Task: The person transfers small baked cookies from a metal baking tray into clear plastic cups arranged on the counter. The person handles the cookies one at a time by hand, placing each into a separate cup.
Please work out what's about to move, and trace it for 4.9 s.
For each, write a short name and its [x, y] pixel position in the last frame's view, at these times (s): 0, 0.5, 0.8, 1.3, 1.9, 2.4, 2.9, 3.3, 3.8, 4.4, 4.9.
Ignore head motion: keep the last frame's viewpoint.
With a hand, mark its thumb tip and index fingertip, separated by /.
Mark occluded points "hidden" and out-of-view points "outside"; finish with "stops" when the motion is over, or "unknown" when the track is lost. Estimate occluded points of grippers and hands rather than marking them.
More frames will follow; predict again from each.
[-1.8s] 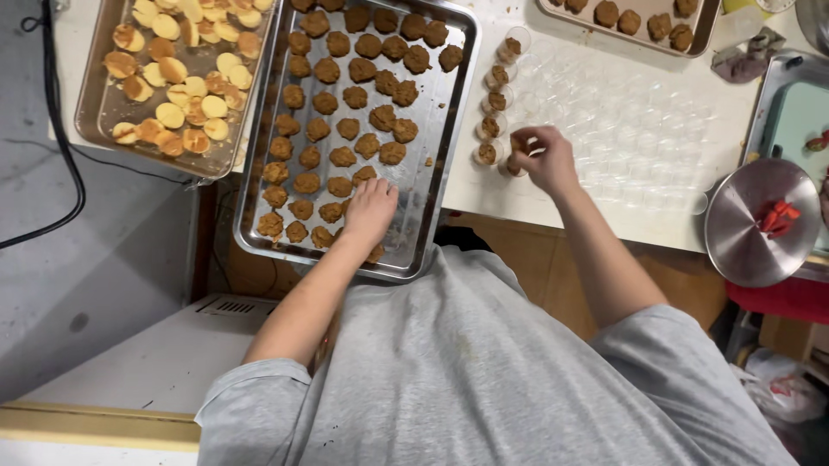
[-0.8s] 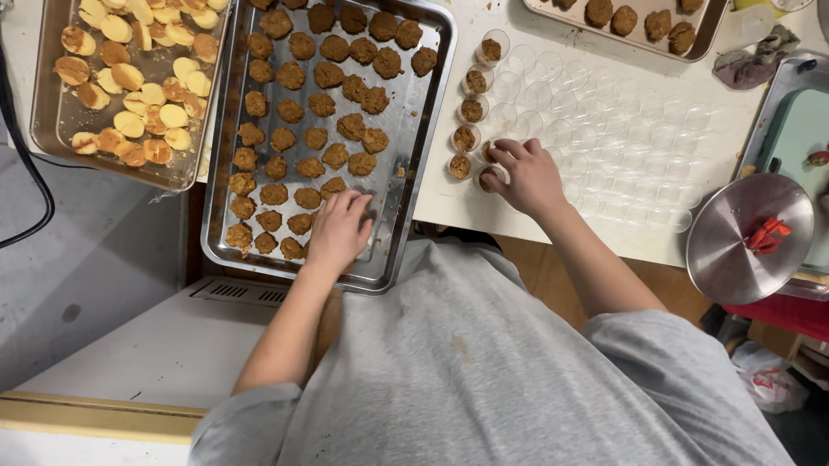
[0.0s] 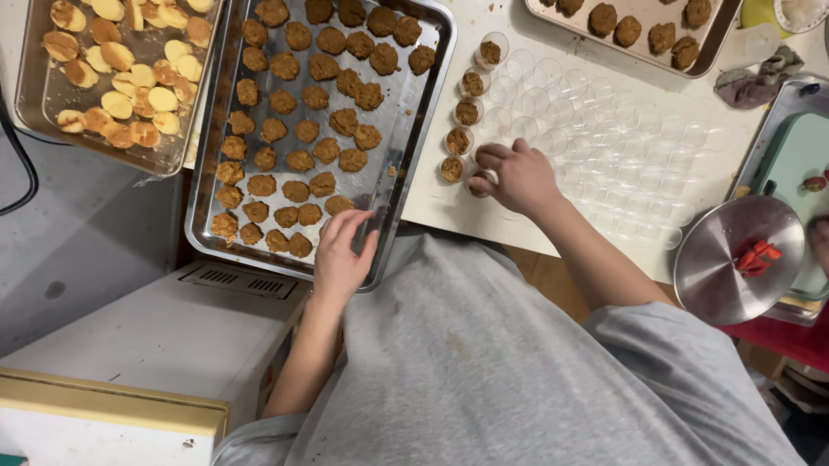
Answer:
small brown cookie: [486, 157] [484, 155] [484, 154] [485, 150] [469, 155] stops
small brown cookie: [338, 205] [338, 205] [338, 205] [338, 205] [338, 205] [338, 205] [326, 206] [327, 195] [468, 149] [486, 128] [471, 126]
left hand: [374, 232]/[367, 212] [390, 231]/[382, 211] [389, 229]/[382, 211] [382, 228]/[373, 211] [364, 234]/[355, 217] [310, 259]/[305, 258] [279, 277]/[277, 274] [284, 265]/[283, 262] [304, 246]/[303, 242] [335, 238]/[331, 234] [344, 241]/[341, 237]
right hand: [468, 183]/[479, 162] [475, 192]/[487, 169] [475, 193]/[483, 165] [471, 191]/[482, 161] [478, 174]/[490, 144] [387, 204]/[385, 191] [331, 222]/[316, 200] [337, 220]/[319, 206] [450, 164]/[450, 138] [487, 154]/[489, 133] [473, 159]/[478, 139]

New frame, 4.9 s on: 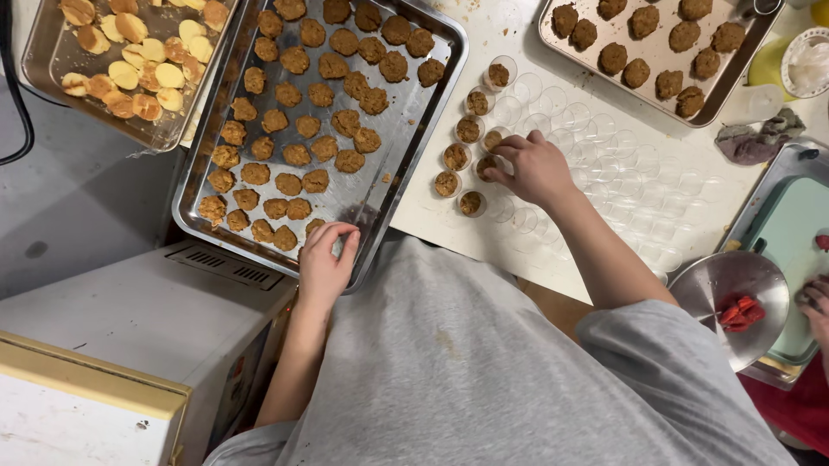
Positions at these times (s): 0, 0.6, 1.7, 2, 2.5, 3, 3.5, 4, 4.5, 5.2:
small brown cookie: [494, 140] [493, 140] [500, 143] [503, 139] [509, 148] stops
small brown cookie: [348, 160] [348, 160] [348, 160] [348, 160] [348, 160] [354, 169] [364, 176] [535, 119] [532, 125] [526, 123]
left hand: [356, 233]/[352, 229] [359, 233]/[355, 229] [353, 233]/[350, 229] [352, 235]/[348, 231] [311, 253]/[307, 251] [287, 265]/[284, 261] [299, 248]/[296, 245] [346, 228]/[341, 223] [374, 227]/[370, 223] [380, 228]/[375, 224]
right hand: [491, 172]/[498, 153] [475, 177]/[492, 155] [484, 176]/[505, 156] [484, 174]/[497, 150] [435, 178]/[439, 165] [357, 186]/[352, 159] [371, 190]/[357, 179] [526, 133]/[527, 113] [528, 142]/[527, 118] [510, 156]/[518, 130]

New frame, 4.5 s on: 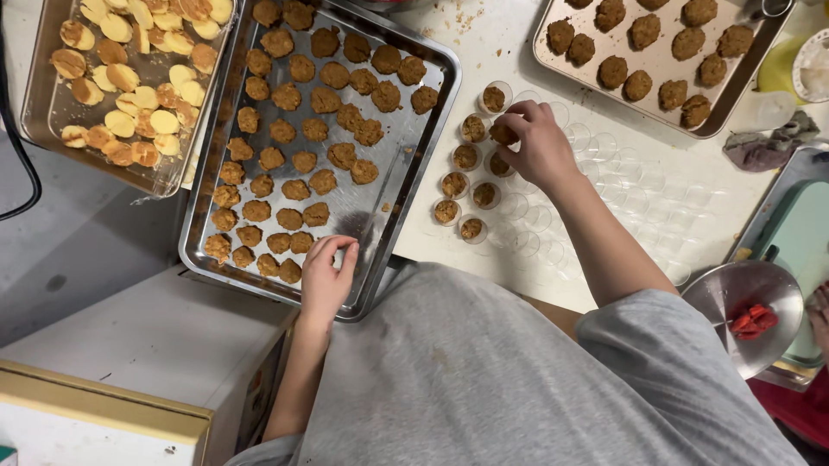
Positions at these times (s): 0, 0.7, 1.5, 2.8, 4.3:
left hand: [354, 246]/[351, 242] [360, 246]/[356, 243] [357, 244]/[354, 241] [345, 240]/[328, 217] [292, 261]/[286, 246]
right hand: [502, 149]/[498, 125] [486, 164]/[492, 138] [477, 176]/[505, 155] [485, 174]/[503, 147] [391, 193]/[393, 178]

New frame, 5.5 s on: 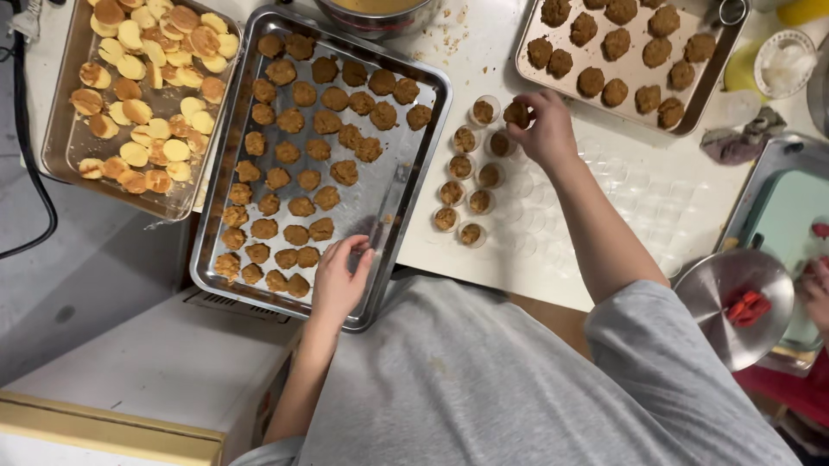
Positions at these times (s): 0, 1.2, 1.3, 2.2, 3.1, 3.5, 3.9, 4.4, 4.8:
small brown cookie: [517, 114] [516, 118] [514, 119] [518, 125] [517, 97] stops
small brown cookie: [326, 270] [326, 270] [326, 270] [326, 270] [326, 270] [326, 270] [315, 267] [372, 255] [524, 226]
small brown cookie: [320, 295] [320, 295] [320, 295] [320, 295] [320, 295] [320, 295] [320, 295] [335, 292] [346, 290]
left hand: [370, 252]/[363, 239] [390, 243]/[382, 230] [390, 243]/[383, 230] [397, 241]/[390, 227] [389, 248]/[381, 235] [324, 280]/[315, 268] [301, 304]/[291, 291] [322, 304]/[328, 289] [348, 299]/[350, 280]
right hand: [510, 127]/[518, 100] [497, 152]/[508, 129] [499, 148]/[507, 127] [497, 161]/[515, 134] [499, 135]/[509, 116] [378, 242]/[370, 229] [332, 284]/[313, 273] [373, 264]/[371, 247] [527, 226]/[529, 212]

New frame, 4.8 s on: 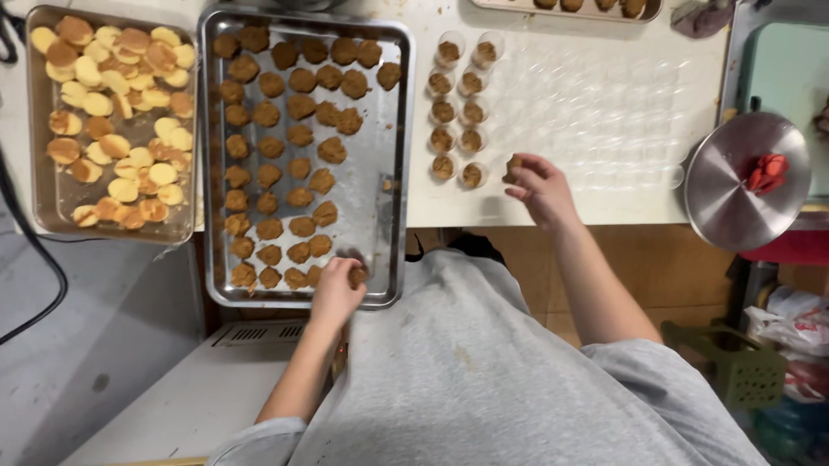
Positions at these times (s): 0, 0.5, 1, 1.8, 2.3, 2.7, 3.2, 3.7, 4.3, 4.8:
small brown cookie: [514, 168] [523, 22] [508, 21] [507, 31] stops
small brown cookie: [356, 274] [363, 223] [353, 231] [348, 225] [343, 239] [348, 245] [348, 244] [353, 235] [500, 72] [504, 71]
left hand: [360, 284]/[358, 265] [370, 228]/[357, 213] [363, 235]/[346, 223] [359, 232]/[343, 221] [352, 245]/[336, 234] [347, 261]/[333, 246] [339, 265]/[326, 248] [334, 263]/[322, 249] [358, 232]/[346, 218] [386, 217]/[376, 203]
right hand: [517, 168]/[517, 155] [514, 35]/[517, 13] [505, 32]/[508, 8] [498, 58]/[504, 42] [456, 91]/[451, 79] [385, 242]/[367, 225] [358, 254]/[342, 232] [362, 245]/[354, 245] [497, 84]/[493, 70] [516, 79]/[511, 66]

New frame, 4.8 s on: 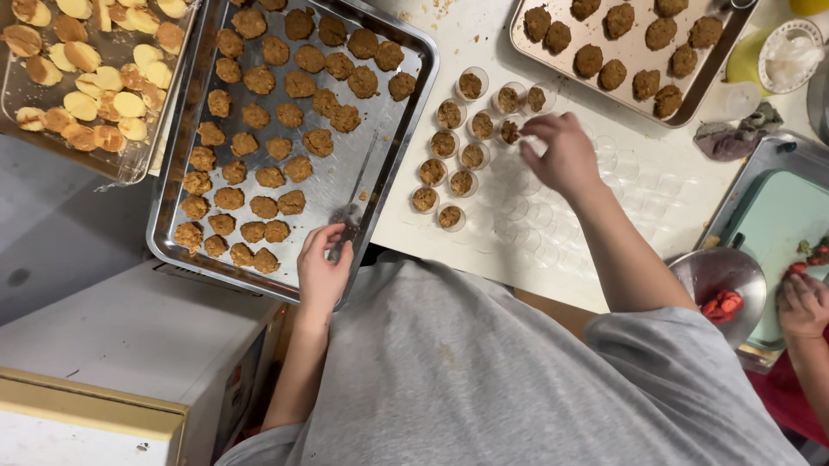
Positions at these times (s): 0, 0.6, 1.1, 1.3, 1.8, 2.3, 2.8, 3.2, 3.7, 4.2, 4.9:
small brown cookie: [510, 132] [513, 134] [513, 129] [513, 129] [510, 130] [505, 131] [511, 132] [511, 129] [514, 126] [503, 130] [488, 137]
small brown cookie: [291, 202] [291, 202] [291, 202] [291, 202] [291, 202] [291, 202] [291, 202] [291, 202] [291, 202] [291, 202] [281, 220]
left hand: [347, 242]/[341, 225] [358, 239]/[354, 224] [356, 236]/[351, 222] [359, 234]/[354, 219] [358, 233]/[354, 218] [359, 233]/[356, 218] [359, 231]/[355, 216] [358, 227]/[355, 212] [351, 232]/[347, 216] [273, 278]/[262, 265] [279, 279]/[265, 258]
right hand: [520, 145]/[519, 129] [493, 167]/[507, 139] [499, 162]/[521, 142] [490, 167]/[506, 138] [492, 163]/[503, 134] [489, 164]/[497, 133] [496, 159]/[511, 140] [494, 168]/[509, 138] [493, 157]/[513, 138] [444, 161]/[451, 149] [290, 232]/[273, 214]

